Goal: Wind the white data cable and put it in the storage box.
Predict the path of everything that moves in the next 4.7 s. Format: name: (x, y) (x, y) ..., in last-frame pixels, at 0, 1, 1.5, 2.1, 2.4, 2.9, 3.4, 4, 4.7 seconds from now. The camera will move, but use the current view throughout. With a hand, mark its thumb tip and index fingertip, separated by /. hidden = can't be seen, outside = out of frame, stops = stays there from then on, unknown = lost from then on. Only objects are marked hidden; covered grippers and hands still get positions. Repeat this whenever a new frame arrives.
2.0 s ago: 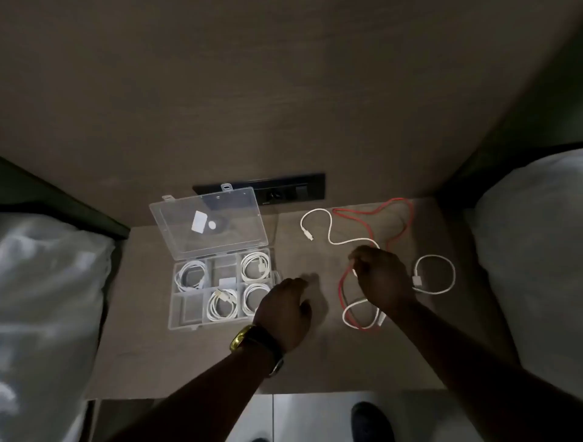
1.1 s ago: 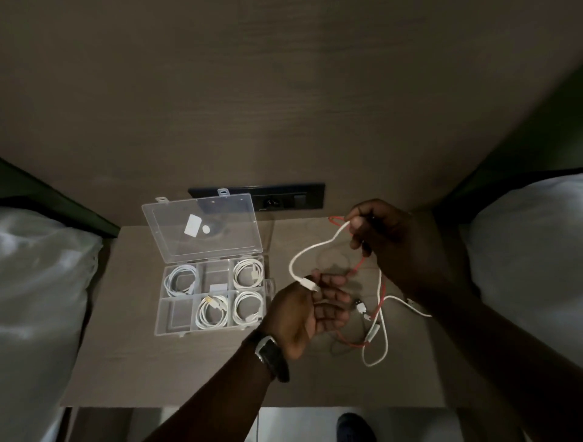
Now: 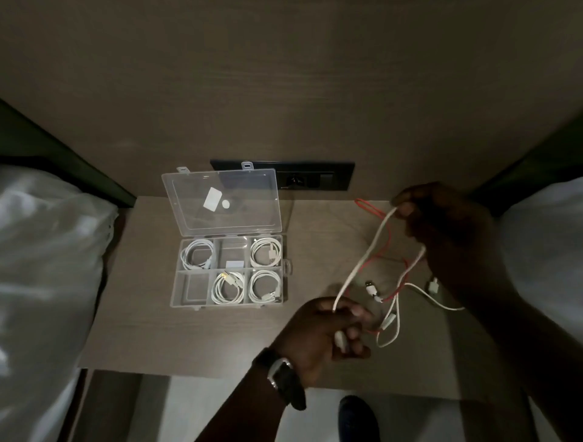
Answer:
white data cable: (394, 215) (327, 280) (321, 255) (300, 265) (280, 283) (271, 278) (281, 322) (213, 301) (218, 256)
left hand: (365, 315)/(374, 320) (270, 229)/(277, 226) (305, 256)/(322, 262) (277, 257)/(294, 263) (279, 258)/(296, 264) (247, 253)/(257, 248) (282, 311)/(293, 328) (203, 280)/(220, 290) (205, 258)/(207, 246)
right hand: (405, 206)/(398, 202) (342, 298)/(331, 292) (335, 260)/(323, 255) (318, 267)/(330, 280) (319, 315)/(317, 317) (300, 321)/(296, 325) (283, 323)/(285, 310) (213, 281)/(208, 278) (222, 242)/(220, 236)

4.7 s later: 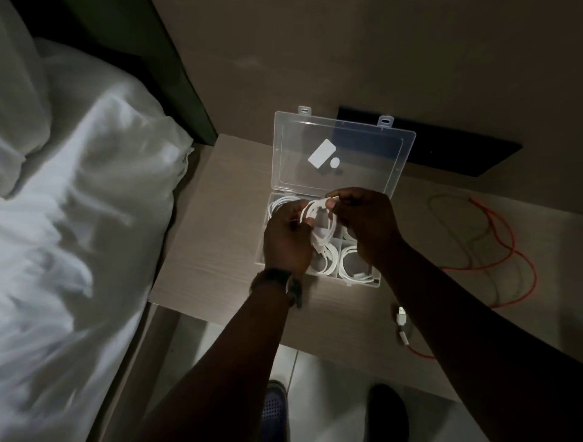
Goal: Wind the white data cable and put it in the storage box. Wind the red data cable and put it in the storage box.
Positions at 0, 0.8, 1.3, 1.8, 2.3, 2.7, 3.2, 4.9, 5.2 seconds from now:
white data cable: (318, 220) (325, 221) (322, 218) (327, 222) stops
red data cable: (487, 264) (487, 264) (487, 264) (487, 264) (487, 264) (475, 271) (519, 284) (459, 313) (387, 295)
left hand: (310, 219)/(315, 206) (315, 231)/(313, 221) (317, 219)/(315, 221) (318, 227)/(319, 222) (333, 250)/(340, 247) (429, 365)/(432, 345) (516, 331)/(536, 359) (494, 333)/(518, 389) (405, 245)/(435, 254)
right hand: (329, 205)/(328, 198) (319, 219)/(332, 213) (336, 230)/(331, 210) (351, 229)/(350, 227) (424, 267)/(417, 271) (431, 362)/(423, 361) (510, 314)/(497, 323) (536, 313)/(528, 319) (443, 380)/(419, 364)

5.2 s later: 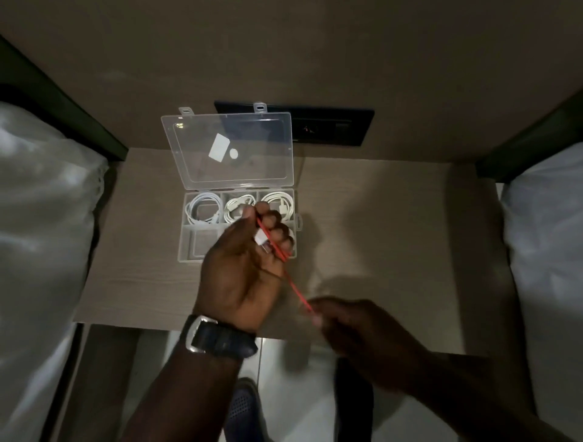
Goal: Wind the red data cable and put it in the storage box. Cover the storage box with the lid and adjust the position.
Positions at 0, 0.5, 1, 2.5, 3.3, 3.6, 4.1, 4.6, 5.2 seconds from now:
red data cable: (284, 262) (324, 267) (281, 280) (200, 243) (204, 250) stops
clear plastic storage box with hinged lid: (237, 224) (237, 224) (237, 224) (237, 224) (237, 224) (237, 224) (237, 224) (239, 230) (246, 234)
left hand: (258, 209)/(272, 210) (301, 238)/(316, 275) (257, 252)/(272, 273) (183, 243)/(183, 233) (189, 244)/(189, 231) (198, 264)/(194, 243) (198, 270)/(199, 245) (165, 146)/(156, 139) (209, 274)/(203, 238)
right hand: (311, 319)/(300, 313) (331, 247)/(329, 251) (306, 291)/(291, 290) (206, 242)/(209, 238) (207, 234)/(213, 239) (215, 254)/(209, 243) (208, 253)/(195, 233) (286, 135)/(283, 137) (277, 270)/(284, 241)

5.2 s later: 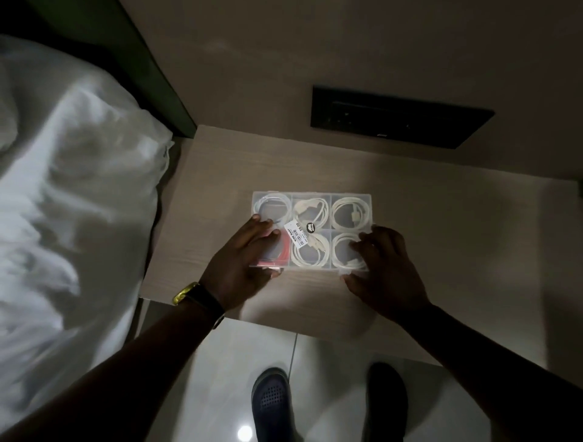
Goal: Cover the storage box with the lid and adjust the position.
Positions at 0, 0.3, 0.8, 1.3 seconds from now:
clear plastic storage box with hinged lid: (312, 231) (310, 229) (333, 194) (345, 175)
left hand: (278, 269)/(274, 231) (282, 268)/(275, 228) (273, 217)/(270, 205) (277, 189)/(274, 173)
right hand: (346, 274)/(356, 245) (345, 272)/(355, 240) (387, 231)/(384, 210) (402, 207)/(410, 196)

